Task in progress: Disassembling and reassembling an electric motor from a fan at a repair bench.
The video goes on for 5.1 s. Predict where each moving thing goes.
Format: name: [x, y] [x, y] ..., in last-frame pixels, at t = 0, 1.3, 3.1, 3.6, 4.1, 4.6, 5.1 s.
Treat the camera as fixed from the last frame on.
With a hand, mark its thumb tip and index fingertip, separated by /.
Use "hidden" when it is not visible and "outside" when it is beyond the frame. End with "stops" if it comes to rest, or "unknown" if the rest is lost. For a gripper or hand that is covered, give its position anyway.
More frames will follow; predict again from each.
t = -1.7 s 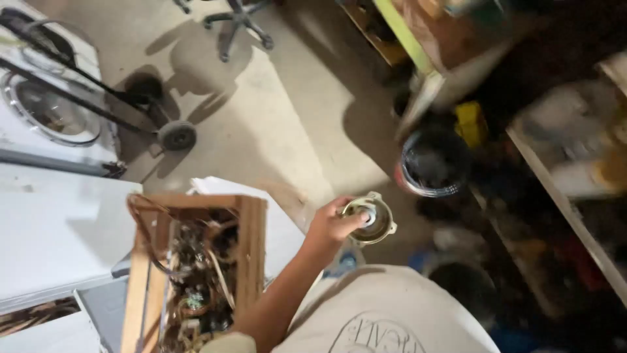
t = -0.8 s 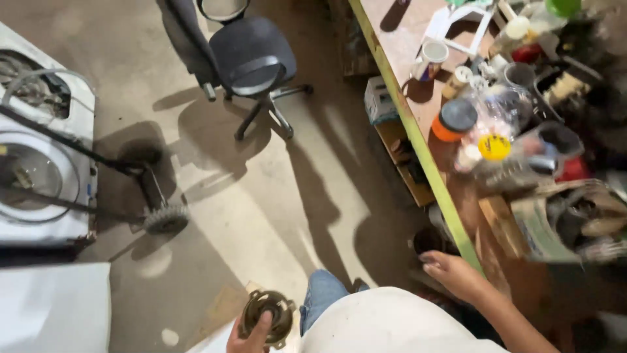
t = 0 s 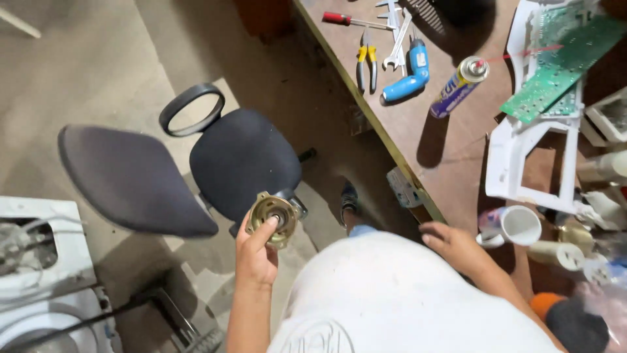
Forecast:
brass-colored motor end cap: [273, 220] outside stops
left hand: [274, 216]/[263, 199] outside/[287, 2] [233, 44]/[225, 52] [254, 51]/[244, 49] [250, 18]/[250, 20] outside outside

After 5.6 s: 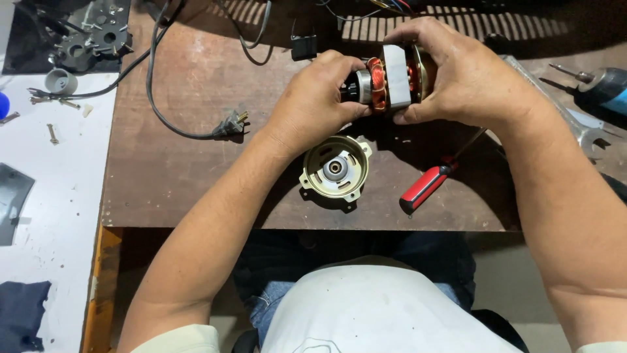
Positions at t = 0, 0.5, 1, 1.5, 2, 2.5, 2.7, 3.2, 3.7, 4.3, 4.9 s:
fan motor with copper windings and shaft: [395, 77] [393, 75] [378, 80] [385, 68] [383, 71] [410, 48] [418, 46] [416, 45] [408, 51] [414, 55] [420, 41]
left hand: [366, 113]/[365, 71] [368, 104]/[366, 58] [379, 123]/[372, 50] [380, 109]/[393, 26] [390, 120]/[372, 26] [379, 40]/outside [396, 93]/[398, 3] [392, 58]/outside [377, 37]/[366, 39] [382, 43]/[378, 40] [389, 38]/[348, 54]
right hand: [403, 125]/[389, 43] [394, 122]/[386, 39] [405, 129]/[387, 26] [396, 124]/[385, 27] [379, 130]/[375, 15] [391, 102]/[405, 4] [406, 98]/outside [424, 93]/[419, 1] [404, 101]/[412, 6] [400, 106]/[421, 5] [405, 98]/outside

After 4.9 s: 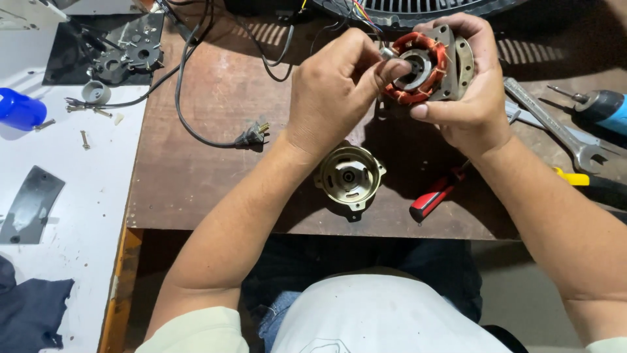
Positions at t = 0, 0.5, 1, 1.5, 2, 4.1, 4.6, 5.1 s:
fan motor with copper windings and shaft: [426, 67] [408, 70] [398, 103] [397, 106] [396, 107] [377, 100] [396, 65] [403, 68]
left hand: [401, 65]/[363, 77] [406, 134]/[389, 52] [389, 155]/[365, 92] [387, 152]/[378, 98] [389, 154]/[380, 98] [375, 142]/[378, 73] [395, 100]/[364, 25] [400, 101]/[376, 33]
right hand: [414, 117]/[442, 29] [414, 109]/[423, 36] [408, 147]/[405, 85] [394, 86]/[402, 86] [394, 88]/[406, 87] [400, 133]/[400, 89] [410, 90]/[396, 38] [415, 104]/[403, 34]

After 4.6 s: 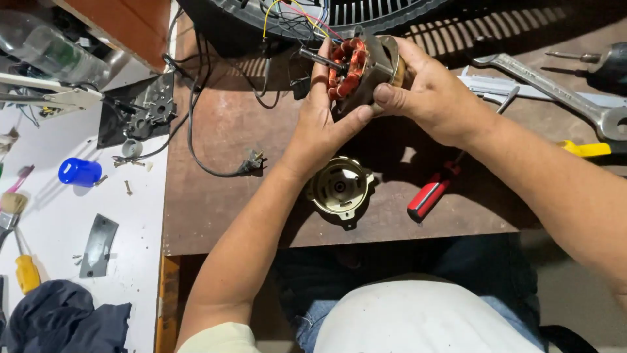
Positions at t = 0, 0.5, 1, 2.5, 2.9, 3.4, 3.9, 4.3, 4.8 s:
brass-colored motor end cap: [340, 186] [340, 186] [340, 186] [296, 144] [291, 153] [298, 158] [321, 177] [305, 164] [290, 161]
fan motor with copper windings and shaft: [364, 71] [371, 73] [393, 68] [384, 82] [370, 101] [399, 69] [397, 81] [376, 117] [362, 112]
left hand: [368, 105]/[330, 40] [371, 105]/[342, 45] [378, 125]/[349, 41] [260, 156]/[301, 133] [276, 159]/[294, 146] [272, 161]/[300, 149] [308, 161]/[316, 168] [317, 158]/[281, 123] [365, 145]/[314, 97]
right hand: [375, 95]/[363, 44] [382, 107]/[370, 38] [394, 87]/[374, 51] [373, 129]/[381, 42] [355, 129]/[376, 47] [402, 62]/[380, 48] [372, 122]/[406, 42] [363, 141]/[384, 101] [377, 177]/[369, 27]

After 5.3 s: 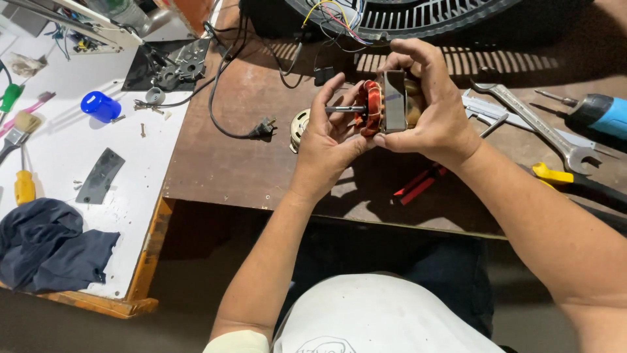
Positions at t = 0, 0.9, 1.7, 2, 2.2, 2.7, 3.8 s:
brass-colored motor end cap: [303, 130] [320, 130] [311, 131] [303, 127] [303, 127] [307, 127] [339, 116]
fan motor with copper windings and shaft: [392, 103] [383, 107] [384, 108] [384, 108] [383, 107] [381, 111] [379, 113]
left hand: [379, 139]/[342, 76] [315, 160]/[328, 101] [323, 153]/[303, 109] [302, 134]/[291, 93] [279, 105]/[312, 121] [283, 100]/[325, 130] [327, 113]/[338, 135]
right hand: [373, 134]/[394, 45] [370, 132]/[382, 81] [371, 136]/[387, 79] [371, 137]/[387, 79] [372, 137]/[388, 78] [370, 142]/[386, 78] [366, 142]/[378, 75]

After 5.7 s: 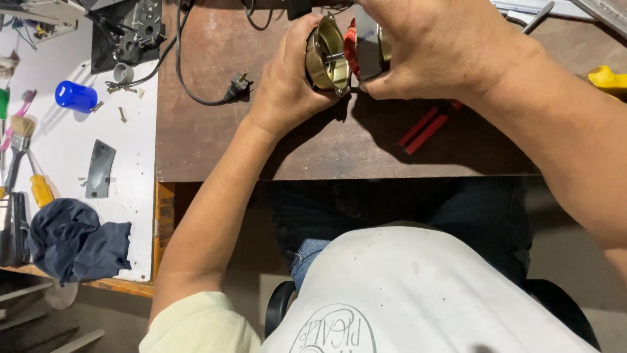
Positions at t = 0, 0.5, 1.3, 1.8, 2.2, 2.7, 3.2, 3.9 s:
brass-colored motor end cap: [327, 56] [344, 23] [354, 46] [367, 49] [367, 46] [363, 41] [354, 32] [337, 34]
fan motor with copper windings and shaft: hidden outside [390, 25] [390, 26] [390, 28] [410, 19] [399, 16] [387, 29]
left hand: [345, 85]/[321, 19] [367, 69]/outside [369, 92]/[349, 12] [393, 89]/[352, 11] [391, 90]/[358, 12] [376, 94]/[363, 5] [374, 70]/[360, 18] [349, 63]/[364, 14]

